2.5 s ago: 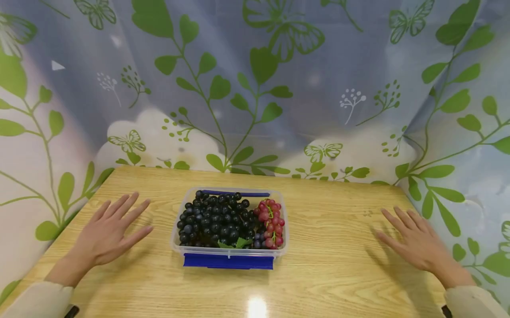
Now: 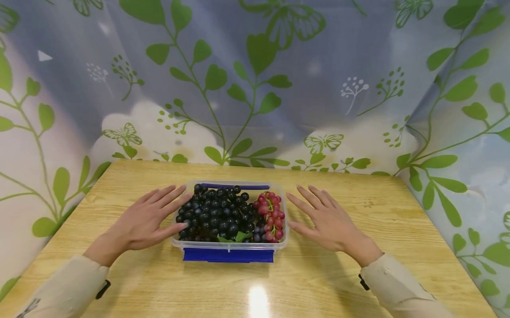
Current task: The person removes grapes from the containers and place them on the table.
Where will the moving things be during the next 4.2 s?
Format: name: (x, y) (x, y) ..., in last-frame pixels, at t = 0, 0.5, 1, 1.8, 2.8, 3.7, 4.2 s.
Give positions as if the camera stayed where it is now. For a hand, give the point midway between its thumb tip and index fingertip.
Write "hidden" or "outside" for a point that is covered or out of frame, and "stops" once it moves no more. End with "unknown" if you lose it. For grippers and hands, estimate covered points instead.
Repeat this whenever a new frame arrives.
red grape bunch: (271, 216) (271, 216) (271, 216) (271, 216) (271, 216) (269, 216) (279, 202)

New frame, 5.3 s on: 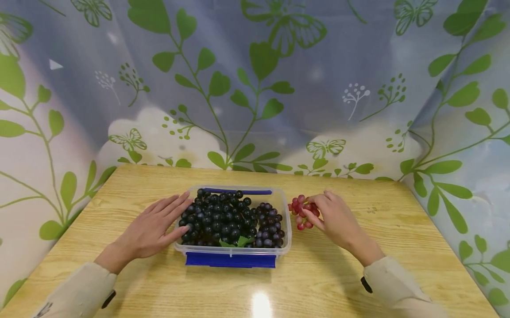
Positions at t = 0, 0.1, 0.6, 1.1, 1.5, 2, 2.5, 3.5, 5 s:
red grape bunch: (304, 212) (302, 215) (297, 231) (293, 236) stops
purple grape bunch: (269, 226) (269, 226) (269, 226) (269, 226) (269, 226) (269, 226) (269, 226) (269, 226) (258, 226)
right hand: (303, 207) (301, 211) (291, 237) (295, 233) (298, 231) (298, 222) (291, 210) (269, 220) (261, 220)

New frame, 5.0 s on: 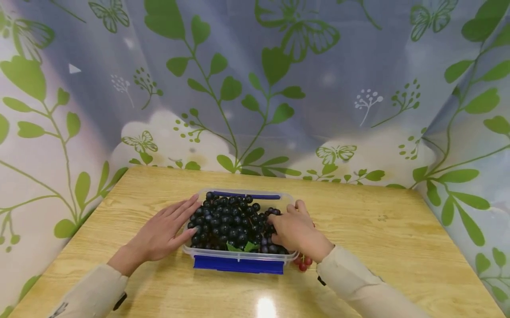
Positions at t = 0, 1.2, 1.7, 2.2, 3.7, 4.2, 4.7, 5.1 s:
purple grape bunch: (271, 232) (275, 232) (276, 227) (277, 222) (334, 208) (342, 218) (329, 234) (329, 237)
right hand: (269, 224) (274, 220) (276, 214) (278, 203) (334, 194) (338, 200) (322, 225) (320, 225)

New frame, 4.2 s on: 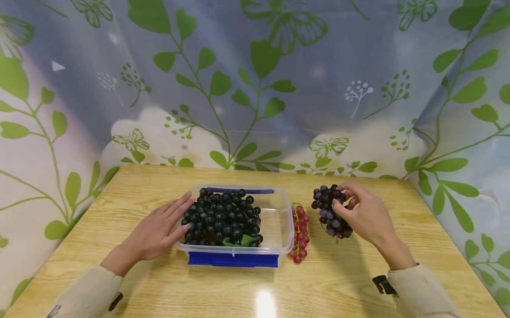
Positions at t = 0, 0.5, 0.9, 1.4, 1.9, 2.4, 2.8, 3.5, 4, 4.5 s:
purple grape bunch: (331, 211) (320, 227) (319, 230) (320, 228) (320, 228) (322, 231) stops
right hand: (330, 194) (316, 218) (314, 219) (313, 222) (317, 220) (320, 203) (315, 196) (292, 192) (269, 193) unknown

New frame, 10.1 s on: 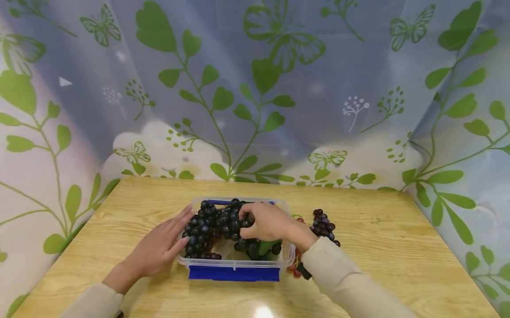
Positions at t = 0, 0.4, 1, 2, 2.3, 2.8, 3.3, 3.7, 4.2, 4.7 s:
large black grape bunch with green leaves: (247, 231) (250, 227) (253, 222) (289, 186) (308, 180) (325, 173) (337, 176) (342, 190) (351, 198) (357, 216)
right hand: (241, 223) (247, 206) (257, 193) (302, 152) (322, 145) (340, 140) (350, 146) (356, 167) (367, 184) (366, 217)

